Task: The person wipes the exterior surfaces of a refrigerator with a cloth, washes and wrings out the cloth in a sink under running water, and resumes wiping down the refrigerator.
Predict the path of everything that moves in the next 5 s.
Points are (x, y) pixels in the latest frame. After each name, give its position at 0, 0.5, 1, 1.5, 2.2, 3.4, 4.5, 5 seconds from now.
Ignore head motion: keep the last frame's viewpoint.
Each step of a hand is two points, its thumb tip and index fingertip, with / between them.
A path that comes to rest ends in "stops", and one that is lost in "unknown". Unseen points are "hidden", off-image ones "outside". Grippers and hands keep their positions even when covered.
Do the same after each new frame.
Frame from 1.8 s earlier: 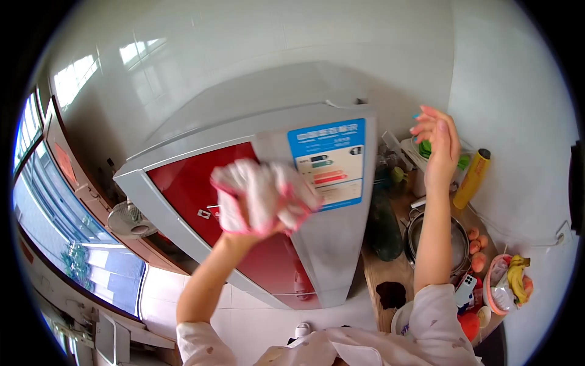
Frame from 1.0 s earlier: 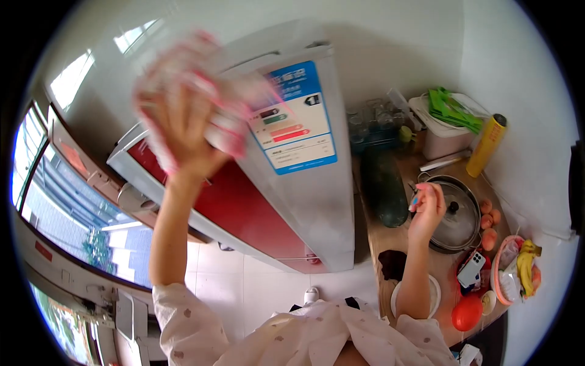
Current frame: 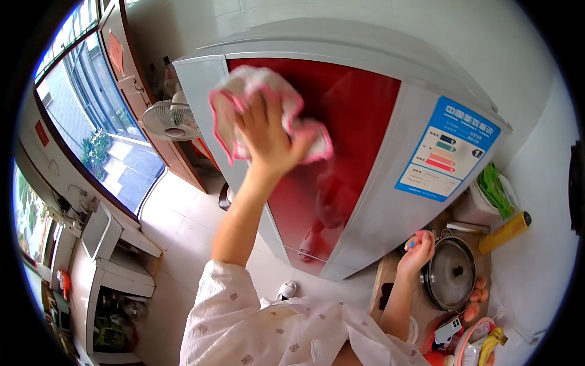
white cloth with pink trim: (263, 112) (300, 259) (304, 223) (309, 249) (334, 239) (267, 158) (247, 155) (257, 115)
left hand: (310, 138)/(281, 104) (290, 255)/(299, 248) (297, 244)/(310, 237) (305, 259)/(312, 251) (289, 294)/(315, 240) (214, 211)/(221, 210) (223, 230)/(228, 227) (206, 227)/(211, 225)
right hand: (425, 232)/(418, 235) (330, 259)/(333, 233) (271, 287)/(302, 229) (350, 259)/(344, 250) (314, 259)/(340, 220) (260, 158)/(254, 152) (244, 173)/(234, 161) (258, 140)/(245, 122)

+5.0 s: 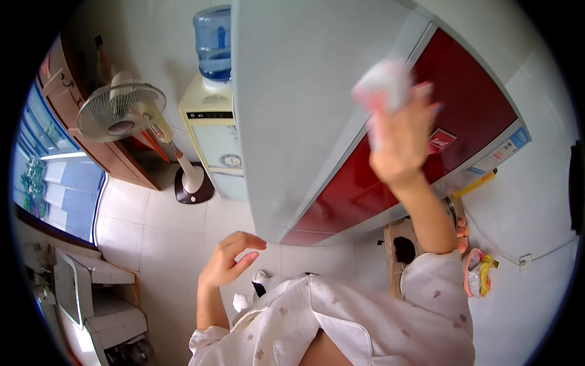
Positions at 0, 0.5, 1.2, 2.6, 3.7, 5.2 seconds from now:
white cloth with pink trim: (384, 96) (344, 104) (297, 173) (345, 222) (475, 174) (512, 99)
left hand: (254, 254)/(258, 249) (228, 262)/(231, 258) (226, 267)/(230, 263) (314, 263)/(317, 258) (365, 266)/(368, 261) (367, 269)/(370, 265)
right hand: (371, 128)/(365, 103) (348, 128)/(339, 105) (310, 189)/(298, 182) (342, 229)/(333, 226) (470, 184)/(482, 176) (496, 113)/(519, 103)

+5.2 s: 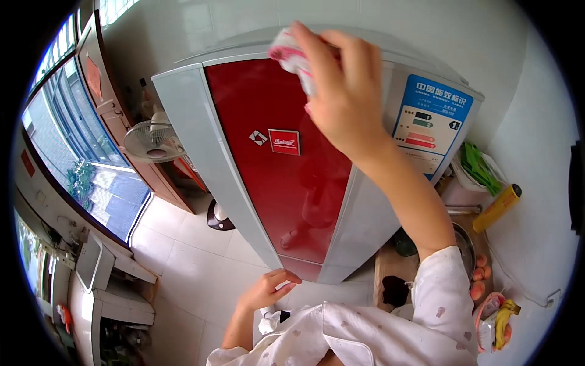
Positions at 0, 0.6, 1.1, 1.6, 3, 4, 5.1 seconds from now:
white cloth with pink trim: (294, 55) (304, 233) (326, 195) (389, 178) (371, 248) (347, 247) (342, 181)
left hand: (290, 285)/(296, 283) (272, 291)/(276, 287) (286, 286)/(289, 282) (289, 287)/(295, 285) (317, 285)/(322, 284) (314, 292)/(321, 292) (293, 295)/(298, 294)
right hand: (299, 83)/(293, 50) (302, 243)/(290, 235) (334, 209)/(323, 201) (396, 191)/(391, 179) (375, 251)/(373, 249) (347, 250)/(346, 245) (347, 191)/(342, 181)

